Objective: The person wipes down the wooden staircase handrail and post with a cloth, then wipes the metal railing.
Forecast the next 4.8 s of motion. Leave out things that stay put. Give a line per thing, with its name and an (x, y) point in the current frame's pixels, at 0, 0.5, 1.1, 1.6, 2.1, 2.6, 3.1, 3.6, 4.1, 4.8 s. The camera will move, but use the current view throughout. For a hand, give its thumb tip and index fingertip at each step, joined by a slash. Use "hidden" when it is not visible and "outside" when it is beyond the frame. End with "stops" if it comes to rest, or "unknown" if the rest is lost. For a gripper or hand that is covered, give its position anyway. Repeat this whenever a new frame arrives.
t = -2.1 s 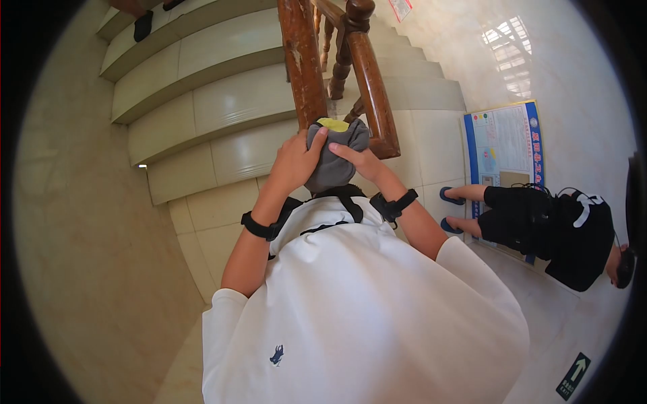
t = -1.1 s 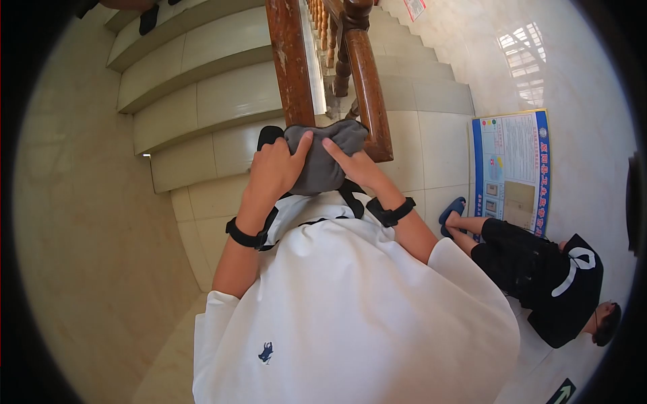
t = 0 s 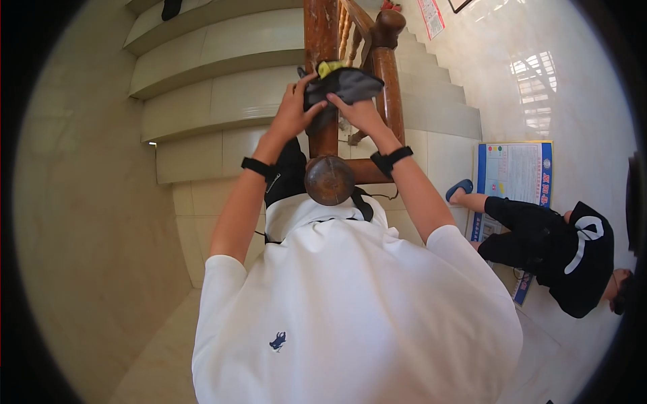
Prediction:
gray and yellow cleaning cloth: (341, 86) (339, 126) (333, 63) (336, 112) (345, 118) (334, 136) (337, 136) (342, 123) (335, 136) (321, 143)
left hand: (325, 106)/(312, 74) (311, 139)/(302, 122) (320, 71)/(303, 47) (314, 121)/(305, 102) (309, 120)/(304, 121) (291, 131)/(293, 136) (304, 155)/(313, 119) (324, 149)/(324, 100) (313, 121)/(319, 105) (299, 144)/(319, 109)
right hand: (329, 96)/(335, 83) (345, 130)/(351, 119) (346, 74)/(347, 71) (351, 134)/(350, 131) (355, 142)/(350, 129) (352, 158)/(349, 142) (365, 139)/(371, 149) (364, 145)/(355, 126) (363, 151)/(365, 137) (331, 165)/(344, 142)

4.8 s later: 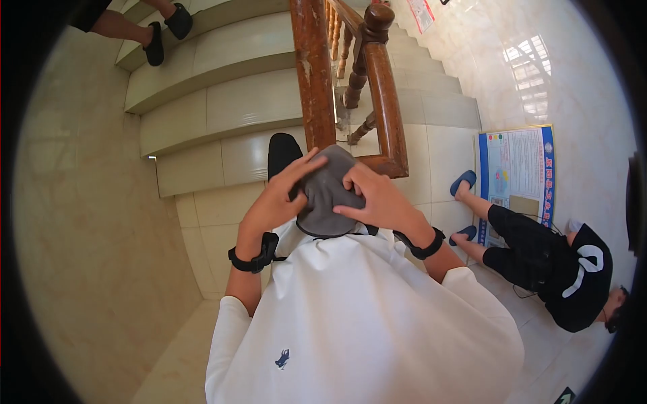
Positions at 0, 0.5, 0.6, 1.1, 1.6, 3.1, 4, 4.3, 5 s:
gray and yellow cleaning cloth: (328, 192) (325, 179) (328, 178) (323, 166) (341, 203) (337, 218) (335, 211) (336, 207) (363, 211)
left hand: (306, 194)/(323, 156) (330, 213)/(315, 129) (329, 212)/(318, 131) (321, 213)/(337, 173) (340, 216)/(351, 182) (319, 205)/(319, 199) (331, 232)/(323, 190) (329, 226)/(326, 187) (354, 238)/(372, 214)
right hand: (340, 213)/(351, 188) (339, 208)/(323, 140) (340, 205)/(331, 134) (343, 213)/(350, 158) (350, 223)/(358, 183) (331, 196)/(323, 178) (349, 236)/(326, 181) (345, 236)/(342, 185) (353, 225)/(351, 190)

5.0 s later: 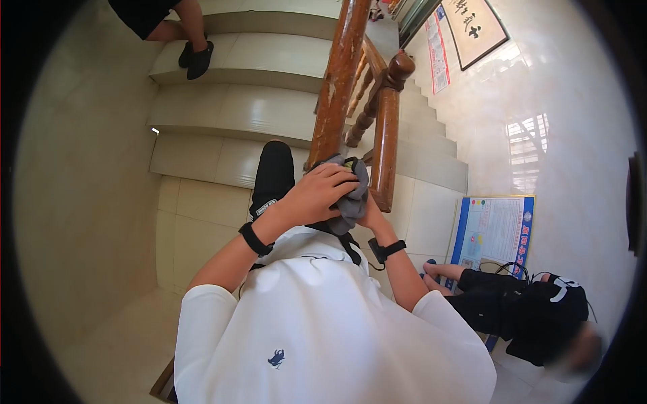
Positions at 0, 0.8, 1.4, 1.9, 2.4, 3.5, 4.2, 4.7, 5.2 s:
gray and yellow cleaning cloth: (349, 192) (317, 192) (327, 187) (323, 177) (317, 175) (320, 172) (309, 148) (331, 109) (339, 39)
left hand: (337, 208)/(359, 182) (299, 210)/(300, 197) (305, 236)/(308, 207) (311, 201)/(320, 163) (300, 202)/(324, 160) (316, 193)/(323, 164) (298, 139)/(310, 116) (330, 92)/(337, 83) (344, 41)/(339, 31)
right hand: (335, 211)/(341, 179) (313, 180)/(300, 161) (320, 211)/(307, 184) (317, 178)/(308, 152) (312, 193)/(339, 163) (307, 158)/(324, 148) (318, 139)/(328, 132) (326, 124)/(340, 127) (334, 56)/(351, 57)

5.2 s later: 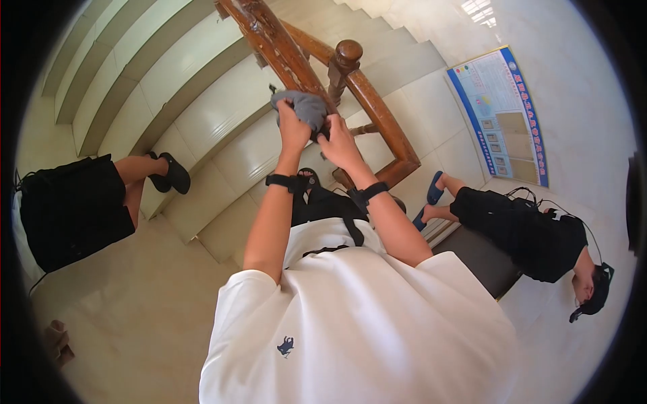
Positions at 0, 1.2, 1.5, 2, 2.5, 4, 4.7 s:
gray and yellow cleaning cloth: (304, 111) outside outside outside hidden hidden hidden
left hand: (309, 108)/(292, 100) outside outside outside unknown
right hand: (320, 135)/(330, 121) outside outside outside unknown

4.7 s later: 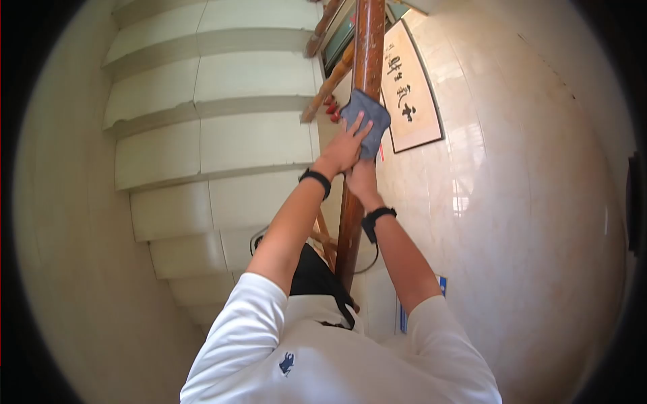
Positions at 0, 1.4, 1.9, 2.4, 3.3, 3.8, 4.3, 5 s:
gray and yellow cleaning cloth: (366, 123) (373, 15) outside outside outside outside outside hidden
left hand: (360, 151)/(372, 125) (352, 14)/(376, 1) outside outside outside outside unknown
right hand: (346, 166)/(353, 149) (355, 26)/(376, 21) outside outside outside outside outside unknown

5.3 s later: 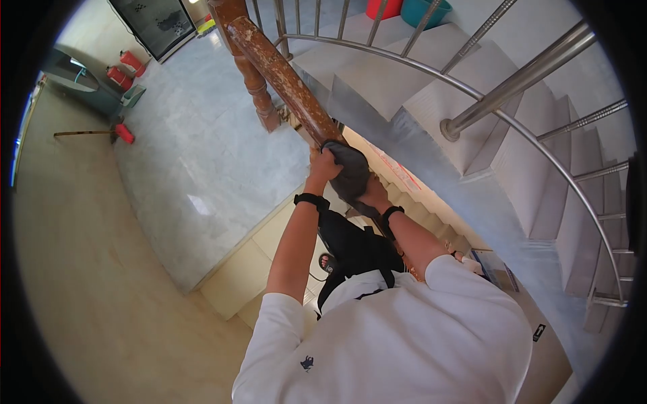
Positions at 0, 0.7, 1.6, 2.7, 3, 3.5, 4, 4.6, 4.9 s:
gray and yellow cleaning cloth: (348, 172) (294, 101) outside hidden outside outside outside outside outside
left hand: (340, 167)/(329, 155) (280, 93)/(269, 91) outside unknown
right hand: (354, 198)/(369, 174) (269, 107)/(295, 89) outside unknown

